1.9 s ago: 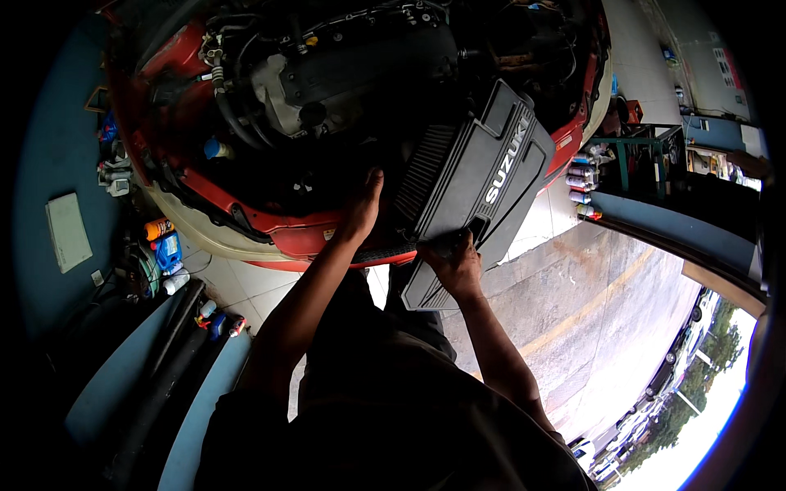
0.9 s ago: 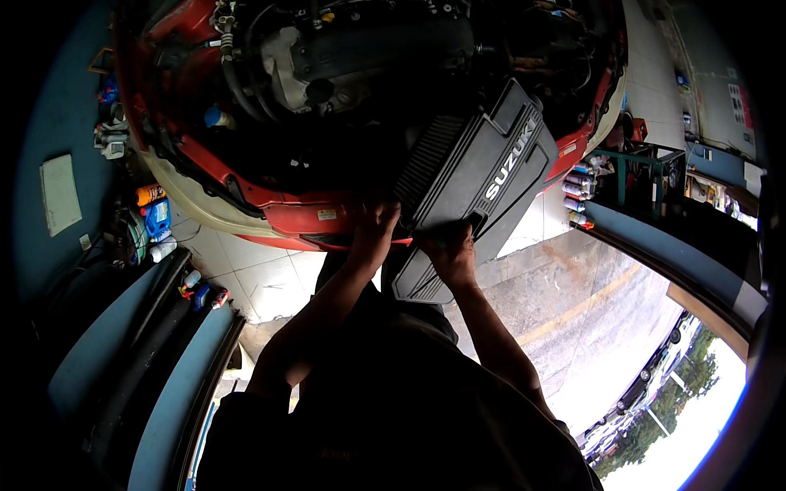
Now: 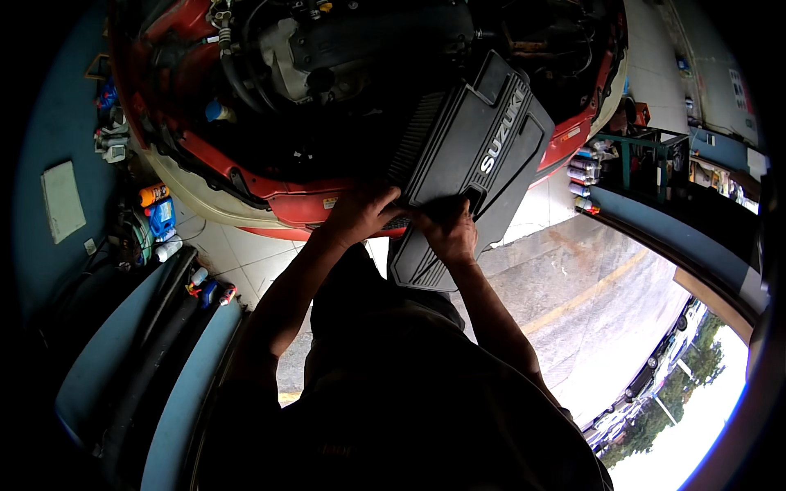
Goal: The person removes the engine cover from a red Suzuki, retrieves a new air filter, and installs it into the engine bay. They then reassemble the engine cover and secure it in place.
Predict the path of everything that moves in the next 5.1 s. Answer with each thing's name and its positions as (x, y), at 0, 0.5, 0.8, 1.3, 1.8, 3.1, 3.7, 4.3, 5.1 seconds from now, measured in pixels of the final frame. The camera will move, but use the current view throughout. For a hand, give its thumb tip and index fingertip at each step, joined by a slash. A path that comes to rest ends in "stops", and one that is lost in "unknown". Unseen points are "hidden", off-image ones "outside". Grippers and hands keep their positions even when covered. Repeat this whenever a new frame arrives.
grey Suzuki engine cover: (472, 169) (470, 168) (470, 168) (470, 167) (474, 166) (464, 165) (430, 52) (413, 28) (384, 23)
left hand: (400, 208)/(395, 193) (397, 207)/(387, 199) (398, 212)/(390, 201) (382, 159)/(384, 132) (432, 149)/(431, 120) (401, 262)/(376, 237) (318, 83)/(297, 65) (313, 24)/(289, 20) (285, 24)/(272, 24)
right hand: (412, 216)/(453, 206) (407, 213)/(448, 206) (409, 217)/(448, 206) (408, 211)/(448, 205) (414, 209)/(447, 202) (527, 68)/(519, 64) outside (555, 1)/(533, 1) outside/(507, 2)

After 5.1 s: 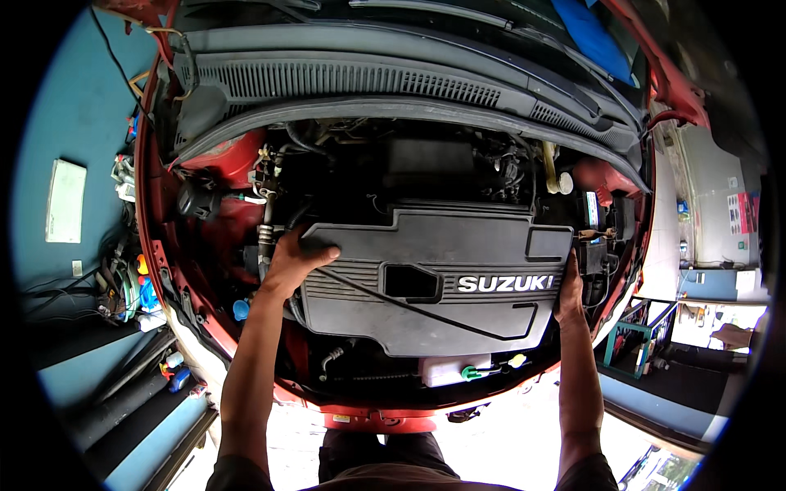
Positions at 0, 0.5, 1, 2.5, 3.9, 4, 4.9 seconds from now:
grey Suzuki engine cover: (436, 276) (437, 276) (431, 273) (427, 264) (424, 262) stops
black air filter box lid: (430, 164) (430, 164) (430, 164) (440, 152) (448, 147) (450, 147) (435, 151)
left hand: (338, 253)/(321, 226) (343, 248)/(324, 232) (344, 249)/(326, 231) (398, 176)/(375, 173) (411, 140)/(380, 140) (428, 137)/(389, 123) (405, 138)/(377, 130)
right hand: (573, 252)/(552, 247) (570, 248)/(550, 246) (573, 247)/(557, 240) (561, 254)/(547, 251) (545, 229)/(531, 238) (546, 230)/(532, 237) (541, 221)/(529, 230)

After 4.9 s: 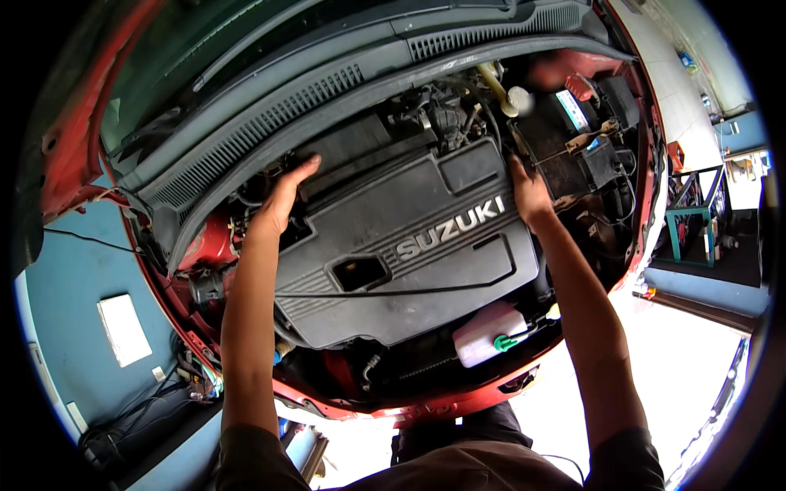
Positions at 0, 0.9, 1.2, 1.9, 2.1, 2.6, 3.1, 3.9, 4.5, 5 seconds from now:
grey Suzuki engine cover: (395, 252) (397, 245) (395, 239) (381, 271) (381, 271) (376, 266) (411, 272) (402, 275) (420, 268) (404, 256)
left hand: (314, 159)/(306, 156) (282, 330)/(279, 316) (333, 444)/(332, 433) (254, 412)/(260, 405) (246, 397)/(260, 391) (297, 307)/(309, 298) (326, 283)/(323, 270) (309, 281)/(315, 266) (304, 279)/(314, 267) (298, 270)/(304, 251)
right hand: (514, 154)/(513, 167) (519, 146)/(519, 161) (514, 140)/(522, 162) (480, 395)/(492, 377) (455, 414)/(457, 397) (396, 311)/(406, 292) (422, 145)/(423, 128) (356, 159)/(369, 125) (356, 166)/(389, 118) (334, 168)/(375, 128)

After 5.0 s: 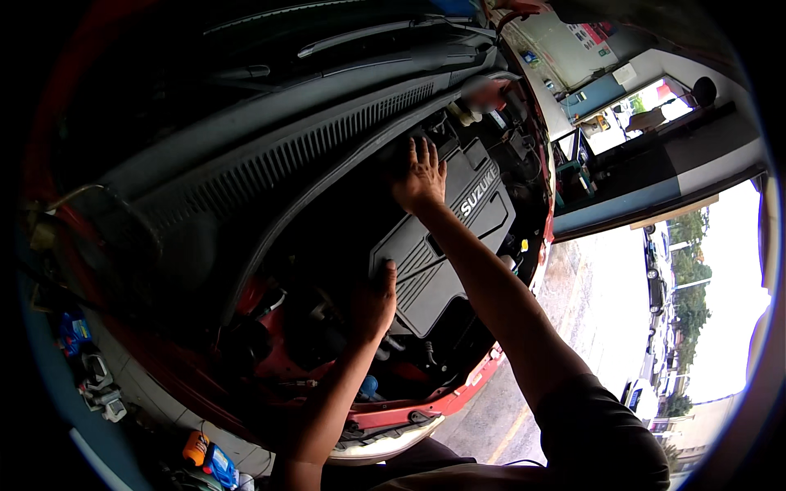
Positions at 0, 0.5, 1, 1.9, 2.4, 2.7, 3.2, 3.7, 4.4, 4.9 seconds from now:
grey Suzuki engine cover: (445, 231) (445, 228) (433, 222) (468, 210) (468, 210) (468, 210) (468, 210) (456, 224) (445, 232) (441, 237)
black air filter box lid: (375, 184) (375, 184) (375, 184) (353, 153) (368, 178) (386, 174) (381, 171) (380, 165) (380, 165) (382, 157)
left hand: (392, 261)/(361, 256) (371, 259)/(334, 269) (354, 259)/(312, 268) (384, 120)/(342, 119) (384, 139)/(359, 142) (396, 136)/(373, 139) (395, 138)/(374, 141) (401, 132)/(371, 138) (402, 134)/(376, 140) (395, 131)/(386, 136)
right hand: (380, 168)/(414, 133) (383, 171)/(413, 133) (523, 277)/(520, 264) (541, 174)/(547, 161) (544, 184)/(546, 172) (545, 187)/(547, 174) (547, 174)/(547, 164) (456, 172)/(452, 147) (439, 166)/(442, 147) (421, 174)/(416, 137)

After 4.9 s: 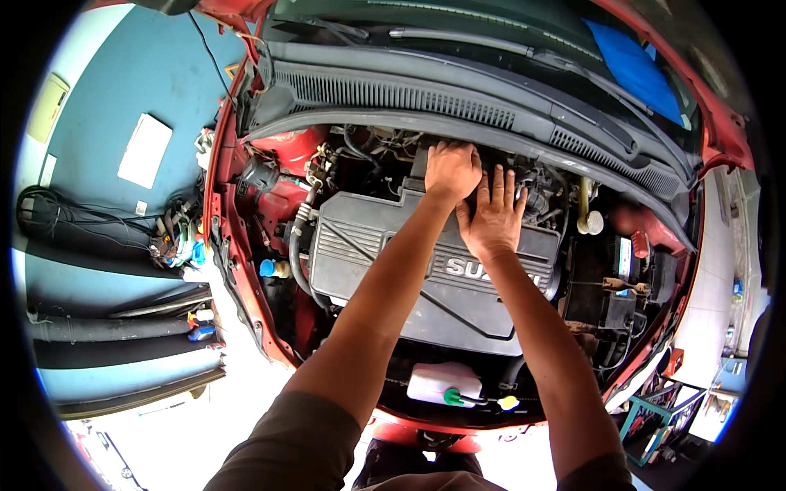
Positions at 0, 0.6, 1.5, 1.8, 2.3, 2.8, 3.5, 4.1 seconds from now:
grey Suzuki engine cover: (430, 270) (429, 265) (429, 269) (431, 270) (433, 262) (450, 262) stops
left hand: (475, 150)/(471, 153) (392, 181)/(399, 168) (439, 219)/(403, 185) (433, 209)/(398, 170) (421, 199)/(394, 172) (408, 192)/(385, 161) (498, 240)/(482, 198) (504, 241)/(493, 201)
right hand: (463, 201)/(490, 171) (449, 214)/(476, 177) (452, 214)/(475, 179) (453, 209)/(475, 177) (458, 224)/(485, 188) (580, 397)/(604, 393) stops

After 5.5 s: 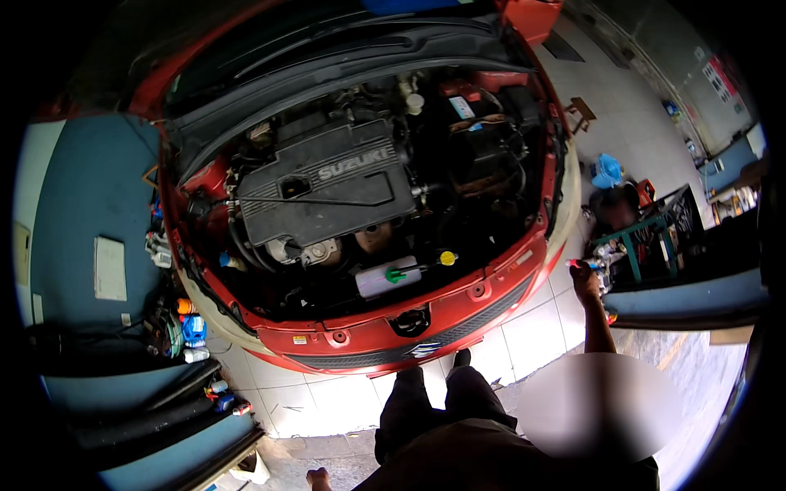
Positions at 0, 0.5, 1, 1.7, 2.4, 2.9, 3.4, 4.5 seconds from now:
left hand: (322, 465)/(316, 467) (334, 366)/(327, 360) (507, 274)/(503, 271) (589, 154)/(583, 155) (560, 157)/(553, 161) (563, 100)/(559, 104) (556, 113)/(553, 117) (568, 136)/(563, 139)
right hand: (573, 272)/(579, 265) (599, 396)/(596, 401) (615, 352)/(609, 355) (644, 289)/(640, 293) (662, 190)/(662, 196) (642, 171)/(641, 178) (618, 174)/(616, 177) (593, 175)/(592, 181)

